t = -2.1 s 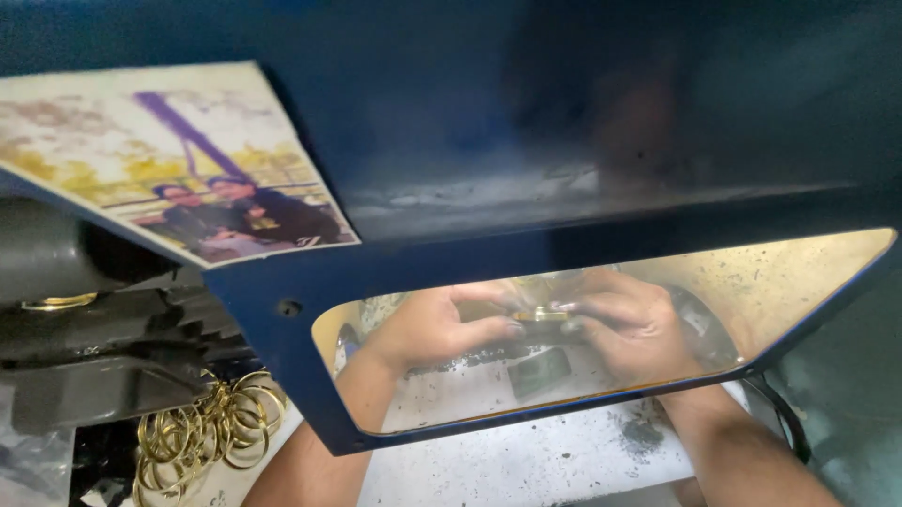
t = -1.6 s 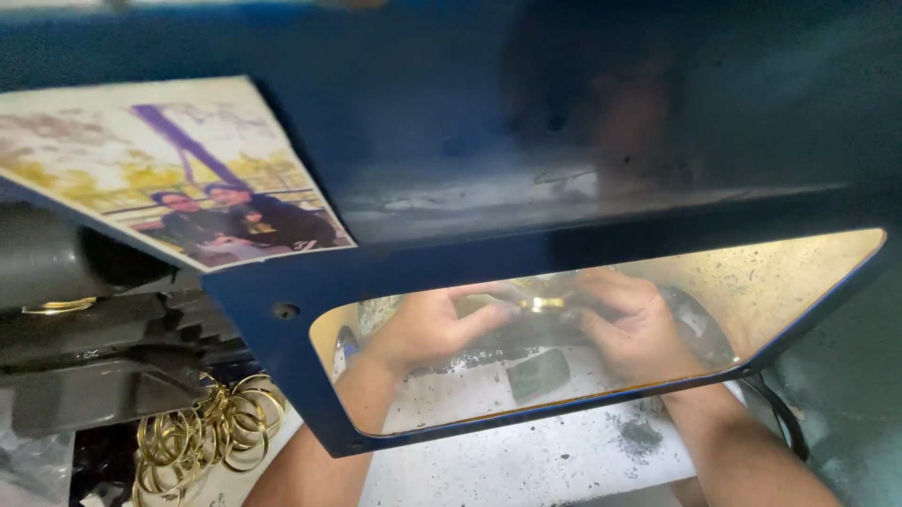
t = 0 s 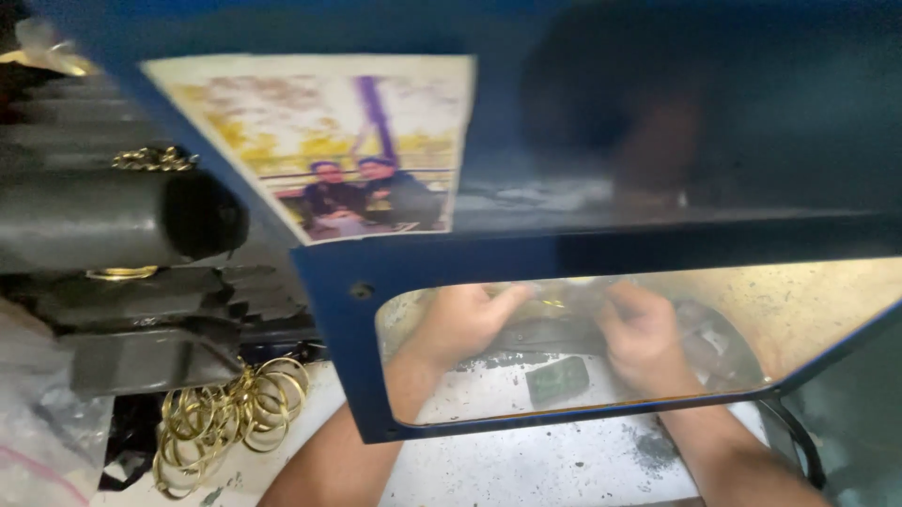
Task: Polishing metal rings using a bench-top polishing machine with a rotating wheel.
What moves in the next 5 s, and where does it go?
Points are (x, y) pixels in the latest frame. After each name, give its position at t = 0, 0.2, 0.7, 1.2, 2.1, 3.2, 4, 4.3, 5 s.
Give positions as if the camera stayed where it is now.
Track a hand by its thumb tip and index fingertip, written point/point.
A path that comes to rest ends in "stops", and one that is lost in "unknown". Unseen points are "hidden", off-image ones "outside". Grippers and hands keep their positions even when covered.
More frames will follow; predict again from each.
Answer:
gold bangle ring: (558, 299) (561, 296) (547, 387) (552, 382) (572, 304) (564, 297) (565, 301) (568, 307) (554, 297)
left hand: (518, 293)/(508, 318) (512, 284)/(504, 321) (533, 384)/(552, 370) (539, 374)/(542, 368) (556, 294)/(524, 259) (530, 315)/(534, 276) (548, 320)/(554, 292) (549, 318)/(564, 314) (554, 307)/(548, 283)
right hand: (594, 300)/(592, 310) (584, 292)/(579, 304) (583, 414)/(580, 433) (575, 407)/(578, 413) (563, 312)/(560, 319) (592, 309)/(584, 305) (590, 314)/(581, 305) (595, 311)/(573, 297) (588, 297)/(583, 312)

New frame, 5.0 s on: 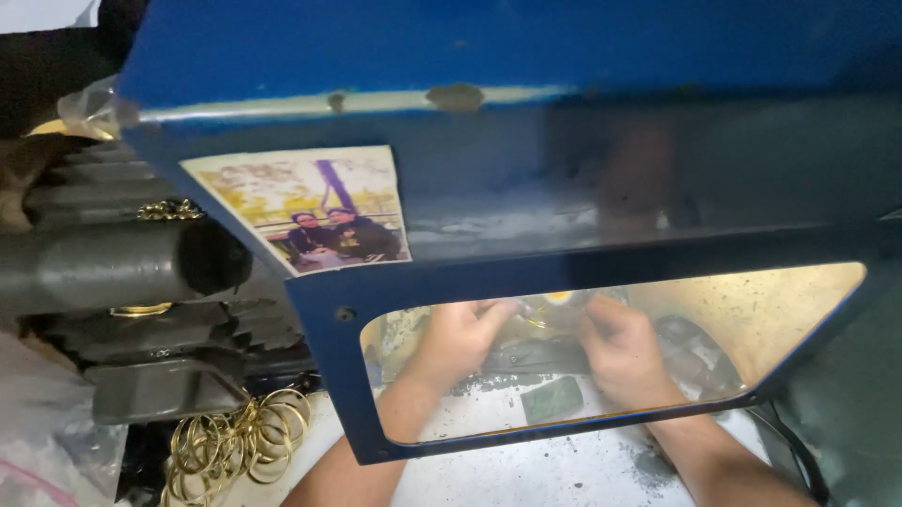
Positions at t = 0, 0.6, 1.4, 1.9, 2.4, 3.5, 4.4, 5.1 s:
gold bangle ring: (544, 318) (562, 326) (546, 321) (549, 323) (553, 320) (541, 402) (560, 324) (556, 320)
left hand: (541, 327)/(537, 305) (537, 332)/(547, 321) (517, 316)/(516, 293) (532, 324)/(534, 305) (534, 308)/(551, 299) (522, 414)/(540, 386) (549, 351)/(537, 305) (537, 334)/(525, 309)
right hand: (578, 317)/(574, 332) (580, 334)/(567, 322) (585, 318)/(574, 325) (576, 319)/(562, 324) (586, 310)/(574, 324) (570, 434)/(575, 447) (560, 355)/(551, 352) (585, 324)/(575, 308)

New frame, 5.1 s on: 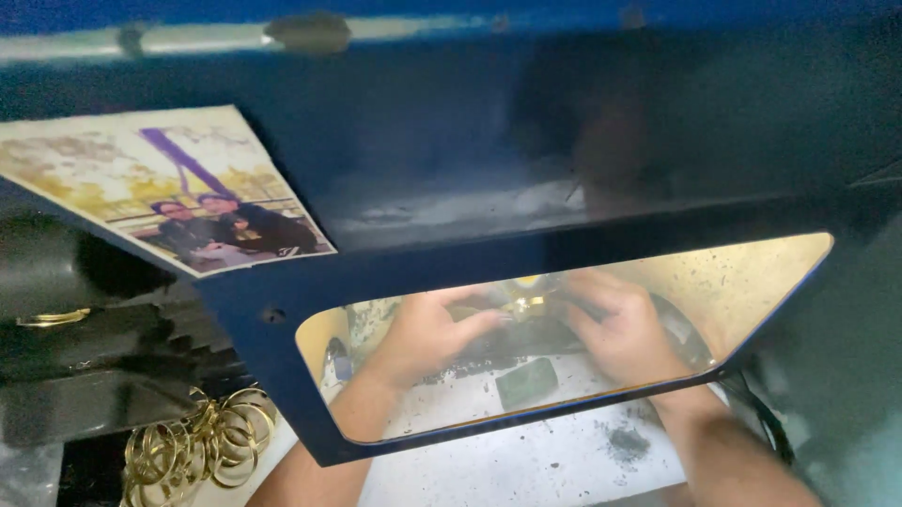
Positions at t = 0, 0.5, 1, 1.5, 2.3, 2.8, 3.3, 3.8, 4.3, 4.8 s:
gold bangle ring: (527, 303) (526, 302) (529, 309) (521, 301) (516, 402) (517, 403) (517, 408) (531, 310) (530, 303) (526, 324)
left hand: (508, 319)/(495, 293) (503, 301)/(508, 282) (512, 322)/(523, 295) (503, 305)/(513, 288) (512, 403)/(509, 397) (512, 407)/(515, 399) (509, 414)/(522, 403) (516, 329)/(490, 329) (508, 293)/(516, 281) (504, 323)/(512, 320)
right hand: (557, 305)/(546, 289) (551, 293)/(540, 292) (562, 307)/(553, 302) (554, 296)/(552, 314) (565, 435)/(520, 454) (559, 436)/(518, 455) (561, 436)/(536, 455) (565, 318)/(559, 301) (548, 304)/(539, 287) (545, 336)/(537, 327)

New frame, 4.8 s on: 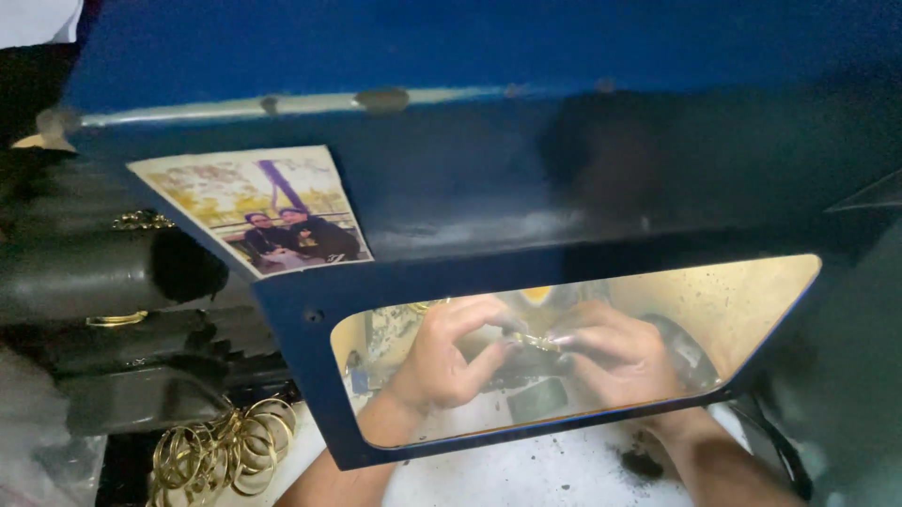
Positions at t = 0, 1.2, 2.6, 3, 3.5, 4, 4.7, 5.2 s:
gold bangle ring: (537, 341) (518, 386) (520, 423) (530, 408) (487, 339) outside (192, 451) (192, 451)
green polishing compound block: (538, 400) (538, 400) (538, 400) (538, 400) (538, 400) (538, 400) (538, 400) (521, 314)
left hand: (516, 338)/(524, 335) (511, 385)/(515, 332) (524, 402)/(542, 342) (531, 401)/(553, 400) (511, 352)/(499, 363) outside (457, 433)/(455, 402) (435, 311)/(437, 283)
right hand: (556, 353)/(548, 344) (568, 426)/(530, 402) (579, 479)/(598, 473) outside/(543, 434) (576, 394)/(535, 347) (562, 349)/(536, 320) (546, 436)/(533, 374) (515, 324)/(519, 306)

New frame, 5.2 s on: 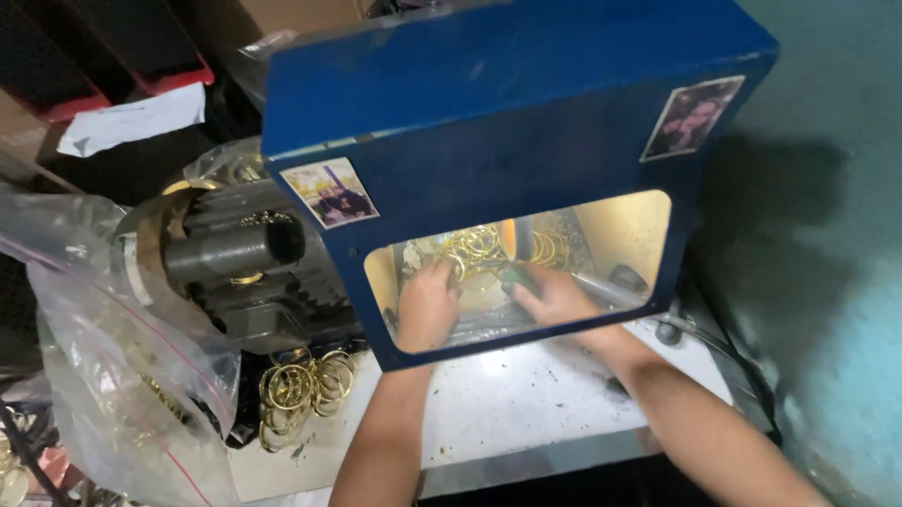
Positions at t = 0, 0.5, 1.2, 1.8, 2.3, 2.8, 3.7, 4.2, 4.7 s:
gold bangle ring: (452, 269) (453, 265) (517, 286) (520, 271) (517, 275) (517, 276) (522, 267) (514, 278) (522, 281)
green polishing compound block: (517, 279) (536, 272) (531, 354) stops
left hand: (454, 286)/(454, 264) (462, 269)/(467, 248) (508, 306)/(505, 282) (504, 274)/(516, 274) (501, 262)/(512, 271) (502, 274)/(507, 270) (501, 274)/(507, 271) (494, 267)/(501, 263) (504, 280)/(504, 277)
right hand: (511, 285)/(517, 274) (526, 278)/(532, 268) (531, 294)/(519, 286) (535, 279)/(526, 263) (535, 274)/(525, 262) (533, 279)/(523, 264) (538, 275)/(528, 263) (528, 281)/(525, 268) (537, 282)/(527, 283)

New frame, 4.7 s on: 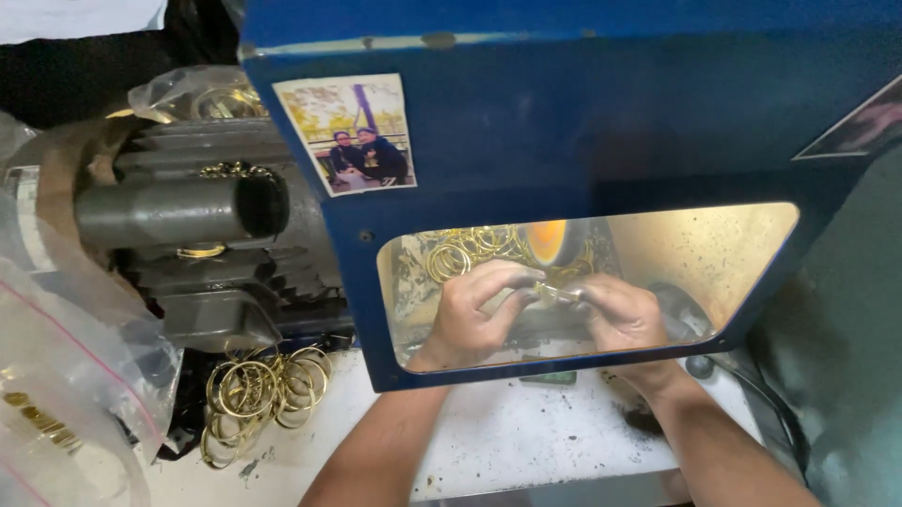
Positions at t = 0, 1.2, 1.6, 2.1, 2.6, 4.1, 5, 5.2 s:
gold bangle ring: (557, 292) (551, 287) (552, 283) (553, 284) (552, 284) (558, 281) (552, 321) (546, 357)
left hand: (537, 289)/(539, 285) (540, 277)/(540, 281) (541, 279)/(544, 283) (538, 283)/(543, 288) (538, 286)/(542, 290) (541, 291)/(540, 311) (544, 307)/(542, 314) (539, 356)/(556, 334)
right hand: (572, 295)/(559, 294) (542, 308)/(533, 297) (544, 289)/(535, 291) (539, 293)/(533, 292) (541, 285)/(536, 288) (548, 288)/(547, 279) (560, 352)/(556, 352) (557, 394)/(578, 401)

